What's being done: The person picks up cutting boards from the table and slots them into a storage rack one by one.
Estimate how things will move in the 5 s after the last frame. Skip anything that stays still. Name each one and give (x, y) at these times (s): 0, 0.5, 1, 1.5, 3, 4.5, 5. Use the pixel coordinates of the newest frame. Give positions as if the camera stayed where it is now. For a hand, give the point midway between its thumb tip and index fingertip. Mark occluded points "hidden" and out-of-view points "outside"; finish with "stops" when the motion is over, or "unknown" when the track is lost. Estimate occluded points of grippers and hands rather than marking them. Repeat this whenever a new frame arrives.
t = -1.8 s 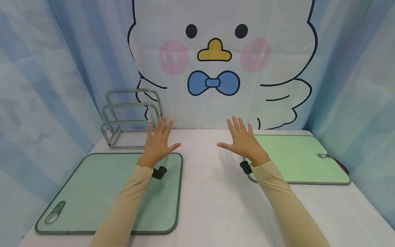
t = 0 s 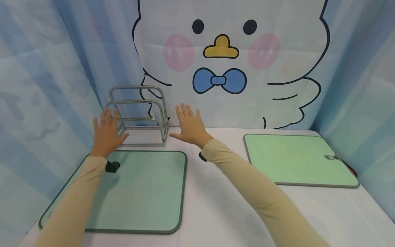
metal wire storage rack: (138, 117) (138, 117) (138, 117) (137, 116) (140, 117) (158, 118) (168, 118)
left hand: (125, 121) (116, 119) (113, 119) (112, 117) (115, 119) (134, 122) (143, 121)

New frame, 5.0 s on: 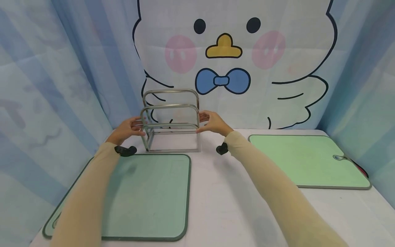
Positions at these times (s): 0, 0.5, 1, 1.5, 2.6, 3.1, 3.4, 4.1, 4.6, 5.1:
metal wire storage rack: (171, 121) (180, 122) (189, 122) (198, 122) (212, 122) (215, 123) (215, 123) (219, 126) (220, 126) (222, 128)
left hand: (145, 124) (155, 124) (163, 125) (172, 125) (188, 126) (189, 127) (190, 127) (193, 130) (194, 131) (196, 132)
right hand: (198, 123) (206, 124) (216, 125) (225, 125) (240, 125) (242, 125) (242, 126) (247, 127) (248, 129) (251, 131)

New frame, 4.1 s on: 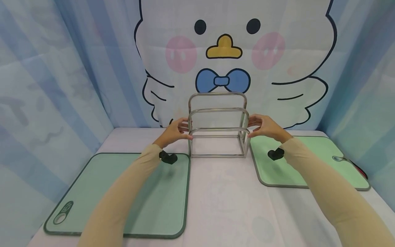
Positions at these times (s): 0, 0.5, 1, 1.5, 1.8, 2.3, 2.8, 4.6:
left hand: (193, 129) (194, 131) (196, 132) (193, 131) (186, 130) (174, 131) (149, 138) (88, 159)
right hand: (247, 128) (248, 129) (250, 131) (252, 126) (254, 116) (244, 106) (221, 119) (190, 169)

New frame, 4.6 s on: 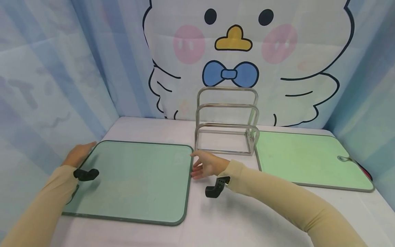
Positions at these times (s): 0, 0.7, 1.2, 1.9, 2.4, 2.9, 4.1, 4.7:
large gray-green cutting board: (132, 181) (132, 181) (132, 181) (132, 180) (131, 177) (129, 172) (117, 120) (108, 101)
left hand: (94, 146) (94, 148) (97, 155) (94, 157) unknown
right hand: (193, 161) (191, 163) (192, 163) (191, 165) (188, 164) (189, 157) (181, 109) (178, 90)

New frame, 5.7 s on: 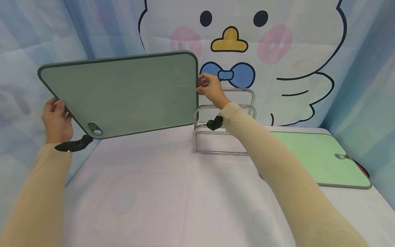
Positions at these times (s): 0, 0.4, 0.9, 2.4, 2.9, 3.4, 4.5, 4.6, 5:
large gray-green cutting board: (128, 95) (140, 94) (149, 95) (159, 100) (163, 101) (164, 101) (171, 101) stops
right hand: (197, 86) (206, 87) (212, 88) (219, 93) (221, 93) (223, 88) (229, 85) (229, 86) (233, 87)

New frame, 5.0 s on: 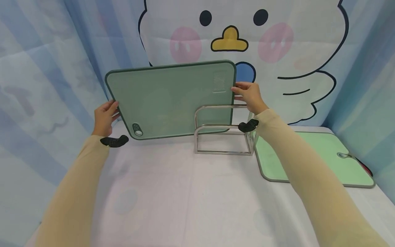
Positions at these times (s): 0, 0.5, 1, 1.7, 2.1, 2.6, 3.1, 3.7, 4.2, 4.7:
large gray-green cutting board: (175, 100) (181, 100) (187, 100) (195, 99) (200, 99) (205, 99) (209, 98) (215, 98) (220, 98) (221, 98)
left hand: (122, 100) (127, 98) (134, 97) (141, 97) (146, 96) (150, 95) (155, 95) (161, 93) (166, 92) (168, 92)
right hand: (233, 86) (240, 87) (247, 88) (255, 87) (259, 87) (264, 87) (267, 87) (273, 88) (278, 88) (279, 88)

